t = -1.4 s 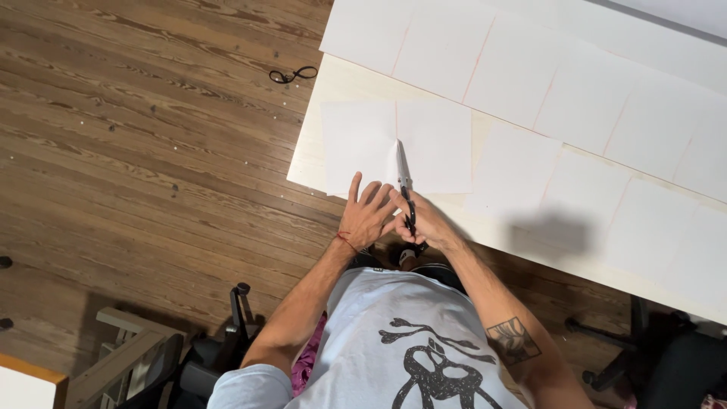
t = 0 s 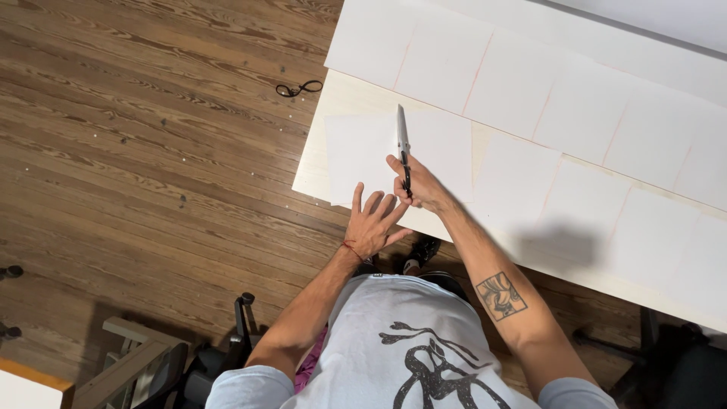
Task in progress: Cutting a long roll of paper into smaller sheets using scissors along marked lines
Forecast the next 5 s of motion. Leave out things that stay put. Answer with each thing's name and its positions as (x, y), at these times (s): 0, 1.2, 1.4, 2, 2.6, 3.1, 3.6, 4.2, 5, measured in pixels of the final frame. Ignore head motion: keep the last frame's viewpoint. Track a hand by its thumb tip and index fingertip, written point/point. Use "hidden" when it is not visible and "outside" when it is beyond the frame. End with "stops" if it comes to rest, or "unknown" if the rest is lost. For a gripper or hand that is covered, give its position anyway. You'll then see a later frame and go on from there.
black-handled scissors: (404, 152) (484, 234) (497, 237) (572, 282) outside outside outside outside outside
stack of white paper sheets: (363, 157) (414, 170) (379, 182) (487, 176) (477, 213) (608, 210) (554, 226) (682, 236) outside
left hand: (414, 228)/(408, 201) (413, 231)/(420, 188) (363, 215)/(381, 200) (470, 210)/(495, 186) (443, 247)/(460, 220) (580, 246)/(614, 227) (518, 250)/(546, 235) (674, 292)/(691, 262) (718, 303)/outside
right hand: (389, 154)/(390, 168) (467, 243)/(458, 253) (481, 244)/(473, 257) (570, 282)/(546, 283) outside/(699, 337) outside/(722, 365) outside outside outside

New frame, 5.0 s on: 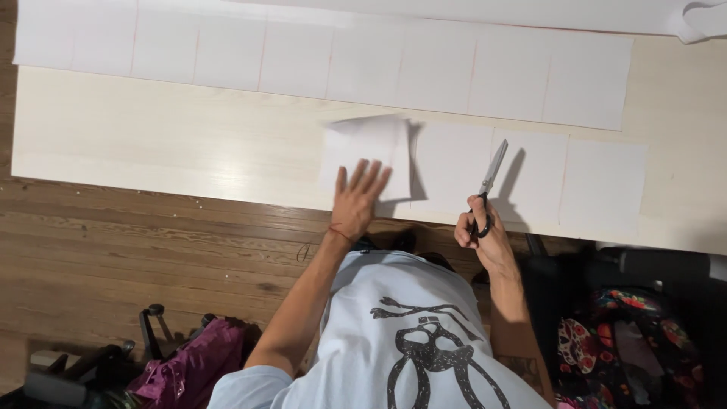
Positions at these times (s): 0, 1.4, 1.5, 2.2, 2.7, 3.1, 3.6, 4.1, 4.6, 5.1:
black-handled scissors: (486, 190) (560, 219) (566, 222) (610, 274) (620, 270) outside outside outside outside (667, 218)
stack of white paper sheets: (367, 159) (412, 167) (414, 133) (503, 173) (499, 119) (627, 174) (622, 197) (625, 194) (691, 161) (677, 164)
left hand: (375, 194)/(389, 168) (404, 200)/(417, 181) (418, 178)/(428, 157) (499, 234)/(517, 198) (483, 161)/(499, 139) (627, 225)/(662, 204) (593, 261)/(616, 192) (589, 246)/(619, 204) (643, 212)/(666, 172) (471, 126)/(455, 98)
right hand: (478, 197)/(466, 205) (554, 225)/(533, 228) (561, 227)/(540, 228) (608, 275)/(579, 272) (627, 271)/(594, 265) outside/(718, 292) outside/(725, 222) outside/(716, 205) outside (654, 224)/(623, 244)

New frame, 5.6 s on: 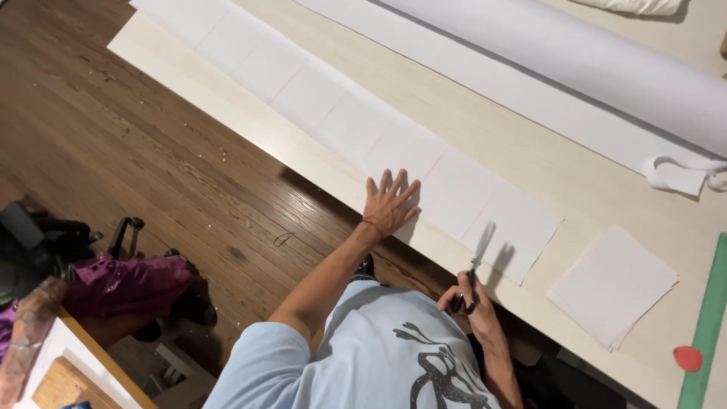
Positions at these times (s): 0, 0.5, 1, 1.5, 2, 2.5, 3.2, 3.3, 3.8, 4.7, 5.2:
black-handled scissors: (474, 267) (442, 275) (446, 270) (446, 269) (449, 267) (455, 258) (471, 239) (472, 237) (475, 239) (484, 223) (493, 209)
long marked paper strip: (324, 111) (362, 120) (371, 129) (384, 128) (382, 129) (380, 124) (379, 124) (377, 123) (374, 122) (372, 121) (369, 119)
left hand: (420, 210)/(418, 180) (436, 224)/(436, 218) (452, 235)/(453, 232) (463, 233)/(464, 233) (462, 236)/(465, 235) (463, 236)/(466, 235) (462, 237)/(452, 238) (462, 237)/(450, 238) (455, 256)/(461, 240) (453, 267)/(461, 242) (456, 265)/(462, 243)
right hand: (463, 276)/(448, 296) (432, 274)/(416, 298) (437, 265)/(424, 275) (435, 265)/(426, 276) (440, 260)/(429, 272) (446, 253)/(433, 265) (464, 229)/(444, 240) (465, 228)/(444, 241) (467, 230)/(448, 243) (474, 214)/(458, 232) (482, 199)/(469, 218)

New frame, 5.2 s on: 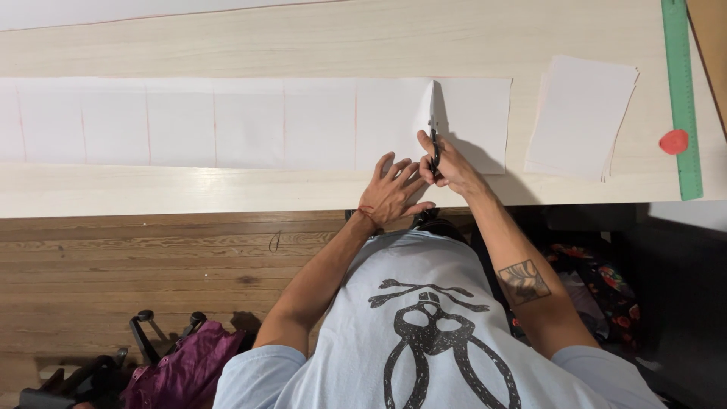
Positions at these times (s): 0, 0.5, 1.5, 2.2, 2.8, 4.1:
black-handled scissors: (434, 128) (432, 116) (353, 211) (349, 209) (348, 206) (343, 188)
long marked paper strip: (250, 123) (214, 124) (203, 122) (205, 122) (202, 121) (198, 120)
left hand: (433, 204)/(426, 178) (431, 201)/(424, 176) (345, 170)/(340, 168) (342, 168)/(339, 169) (336, 167)/(335, 170) (333, 168)/(333, 171)
right hand: (418, 128)/(417, 150) (414, 128)/(413, 150) (338, 218)/(342, 231) (334, 216)/(339, 229) (334, 211)/(339, 224) (327, 191)/(335, 206)

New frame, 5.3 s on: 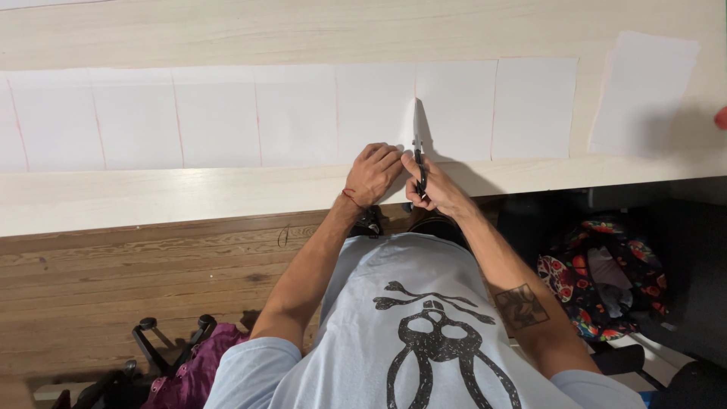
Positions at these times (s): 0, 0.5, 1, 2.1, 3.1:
black-handled scissors: (418, 150) (421, 148) (419, 134) (427, 113) (347, 205)
long marked paper strip: (252, 116) (249, 116) (246, 117) (197, 116) (169, 117)
left hand: (405, 161)/(399, 166) (421, 197)/(416, 167) (424, 200)/(413, 167) (425, 192)/(419, 164) (330, 163)/(323, 160)
right hand: (405, 150)/(402, 168) (408, 145)/(401, 173) (404, 138)/(405, 159) (413, 120)/(411, 147) (331, 218)/(338, 228)

